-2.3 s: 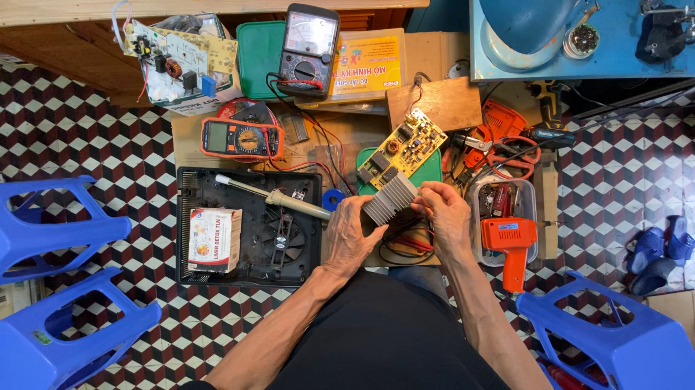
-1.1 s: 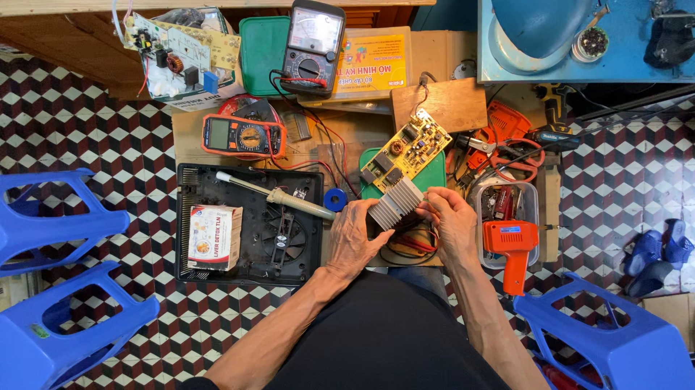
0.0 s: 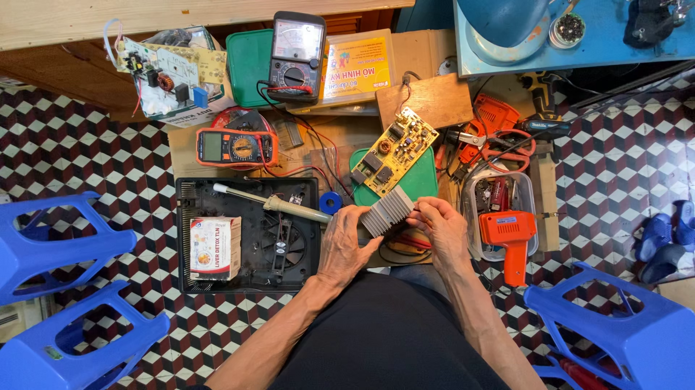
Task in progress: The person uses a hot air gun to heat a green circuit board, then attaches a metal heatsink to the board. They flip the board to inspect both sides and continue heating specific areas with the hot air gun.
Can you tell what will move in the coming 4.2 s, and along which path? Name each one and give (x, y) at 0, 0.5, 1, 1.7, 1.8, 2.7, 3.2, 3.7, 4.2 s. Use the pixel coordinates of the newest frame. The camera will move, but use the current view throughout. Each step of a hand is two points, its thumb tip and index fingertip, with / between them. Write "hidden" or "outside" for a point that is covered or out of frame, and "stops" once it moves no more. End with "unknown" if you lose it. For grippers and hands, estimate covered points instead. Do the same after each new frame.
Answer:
left hand: (379, 240)/(366, 207) (373, 244)/(356, 211) (348, 214)/(376, 226) (350, 218)/(378, 230) (350, 217)/(377, 232) (348, 218)/(376, 233) (350, 218)/(376, 233) (352, 218)/(378, 235) (365, 220)/(372, 212)
right hand: (424, 205)/(419, 201) (414, 204)/(409, 201) (420, 196)/(409, 195) (415, 202)/(405, 199) (415, 201)/(404, 199) (416, 202)/(403, 201) (416, 203)/(405, 202) (419, 205)/(407, 205) (418, 208)/(410, 208)

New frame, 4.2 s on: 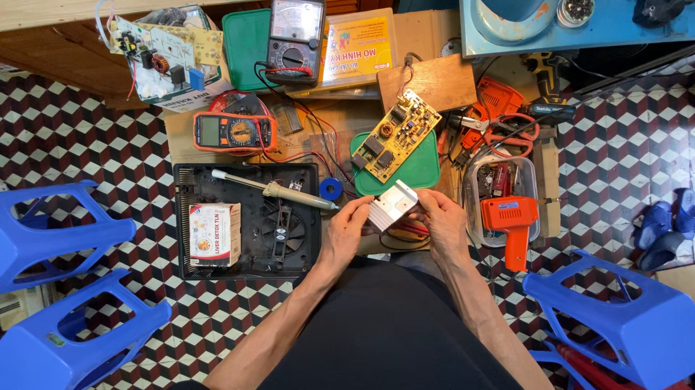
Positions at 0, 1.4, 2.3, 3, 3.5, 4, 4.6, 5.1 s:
finned silver metal heatsink: (392, 205) (391, 203) (388, 186) (378, 173) (380, 172) (390, 163) (396, 157) (383, 136)
green and yellow circuit board: (396, 134) (396, 134) (396, 134) (396, 134) (396, 134) (399, 132) (405, 127) (405, 119)
left hand: (366, 204)/(373, 196) (388, 230)/(371, 198) (359, 188)/(382, 201) (363, 186)/(360, 192) (356, 182)/(345, 191) (393, 182)/(375, 145) (398, 174)/(386, 145) (385, 146)/(380, 121)
right hand: (421, 192)/(412, 192) (425, 188)/(416, 188) (411, 179)/(415, 172) (400, 165)/(403, 162) (412, 162)/(409, 163) (415, 154)/(409, 161) (418, 142)/(412, 150) (419, 111)/(423, 116)

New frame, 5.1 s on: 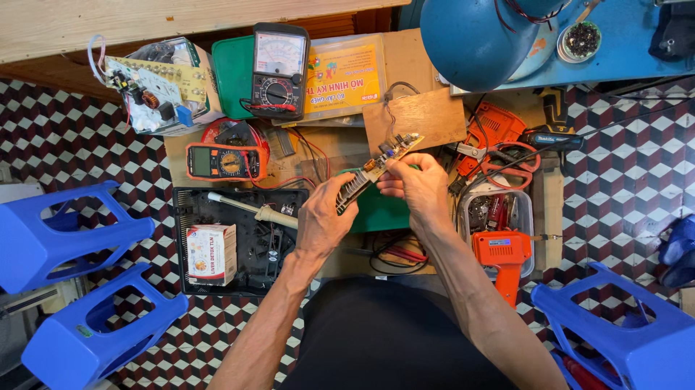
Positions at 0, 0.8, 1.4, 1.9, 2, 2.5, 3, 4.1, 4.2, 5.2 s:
finned silver metal heatsink: (352, 190) (376, 158) (386, 124) (354, 95) (350, 94) (350, 93) (343, 92) (348, 97) (353, 98) (367, 151)
green and yellow circuit board: (380, 166) (421, 152) (422, 129) (377, 93) (373, 93) (370, 95) (366, 92) (375, 100) (380, 101) (399, 135)
left hand: (354, 200)/(348, 175) (379, 174)/(388, 146) (377, 140)/(394, 115) (351, 106)/(360, 82) (348, 103)/(355, 82) (346, 103)/(354, 78) (341, 102)/(346, 75) (351, 111)/(351, 85) (353, 109)/(353, 86) (347, 176)/(364, 135)
right hand: (391, 161)/(398, 164) (446, 150)/(446, 155) (445, 130)/(440, 131) (406, 88)/(399, 89) (402, 86)/(394, 89) (394, 88)/(388, 94) (391, 82)/(384, 86) (397, 91)/(394, 95) (404, 92)/(399, 97) (419, 142)/(412, 137)

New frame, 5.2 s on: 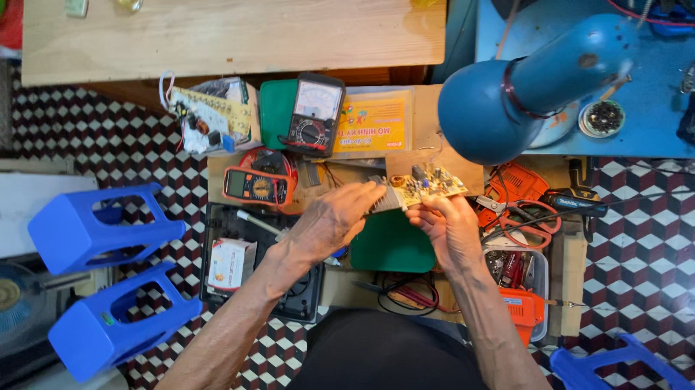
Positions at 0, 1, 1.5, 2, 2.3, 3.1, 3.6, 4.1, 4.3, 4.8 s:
finned silver metal heatsink: (383, 200) (281, 250) (253, 264) stops
green and yellow circuit board: (418, 187) (363, 260) (359, 256) (383, 243) (385, 242) (362, 228) (376, 234) (373, 228) (378, 223) (370, 223)
left hand: (360, 220)/(381, 188) (262, 268)/(244, 247) (333, 269)/(333, 253) (351, 256)/(355, 235) (353, 254)/(358, 234) (359, 257)/(361, 245) (367, 244)/(373, 238) (370, 238)/(372, 241) (369, 235)/(372, 239) (321, 243)/(327, 257)
right hand: (433, 199)/(428, 193) (401, 266)/(406, 260) (405, 245)/(410, 243) (423, 233)/(425, 230) (424, 231)/(427, 229) (394, 259)/(399, 259) (395, 263)/(403, 251) (400, 262)/(416, 247) (492, 323)/(511, 319) (504, 344)/(547, 335)

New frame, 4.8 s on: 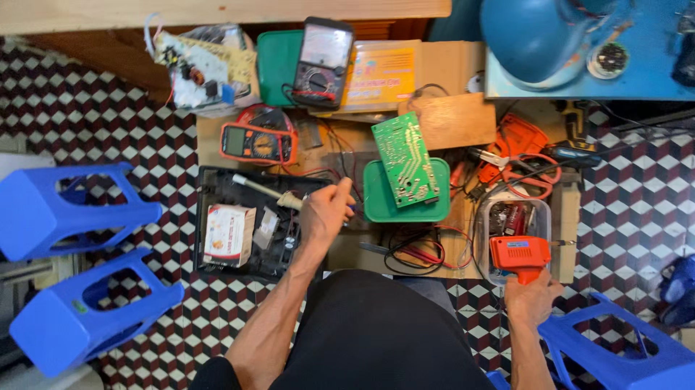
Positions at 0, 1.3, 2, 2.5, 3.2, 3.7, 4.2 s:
orange soldering gun: (520, 255) (572, 248) (671, 121) (664, 132) (665, 132) (665, 133) (663, 137)
left hand: (346, 183)/(348, 201) (337, 192)/(342, 184) (353, 188)/(355, 187) (354, 190)/(351, 187) (355, 190)/(352, 187) (360, 190)/(356, 186) (365, 187)/(362, 184)
right hand: (509, 277)/(546, 264) (523, 235)/(524, 227) (605, 115)/(592, 122) (600, 127)/(592, 130) stops

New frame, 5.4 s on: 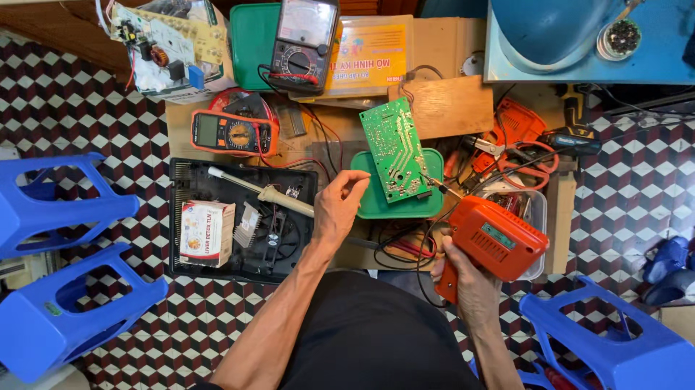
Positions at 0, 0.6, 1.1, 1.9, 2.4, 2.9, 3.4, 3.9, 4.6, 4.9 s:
orange soldering gun: (495, 238) (471, 231) (466, 232) (460, 233) stops
left hand: (366, 184)/(365, 178) (368, 184)/(366, 184) (372, 186)/(366, 188) (375, 189)/(368, 190) stops
right hand: (449, 241)/(449, 231) (428, 238)/(428, 234) (423, 241)/(425, 233) (420, 243)/(421, 237) stops

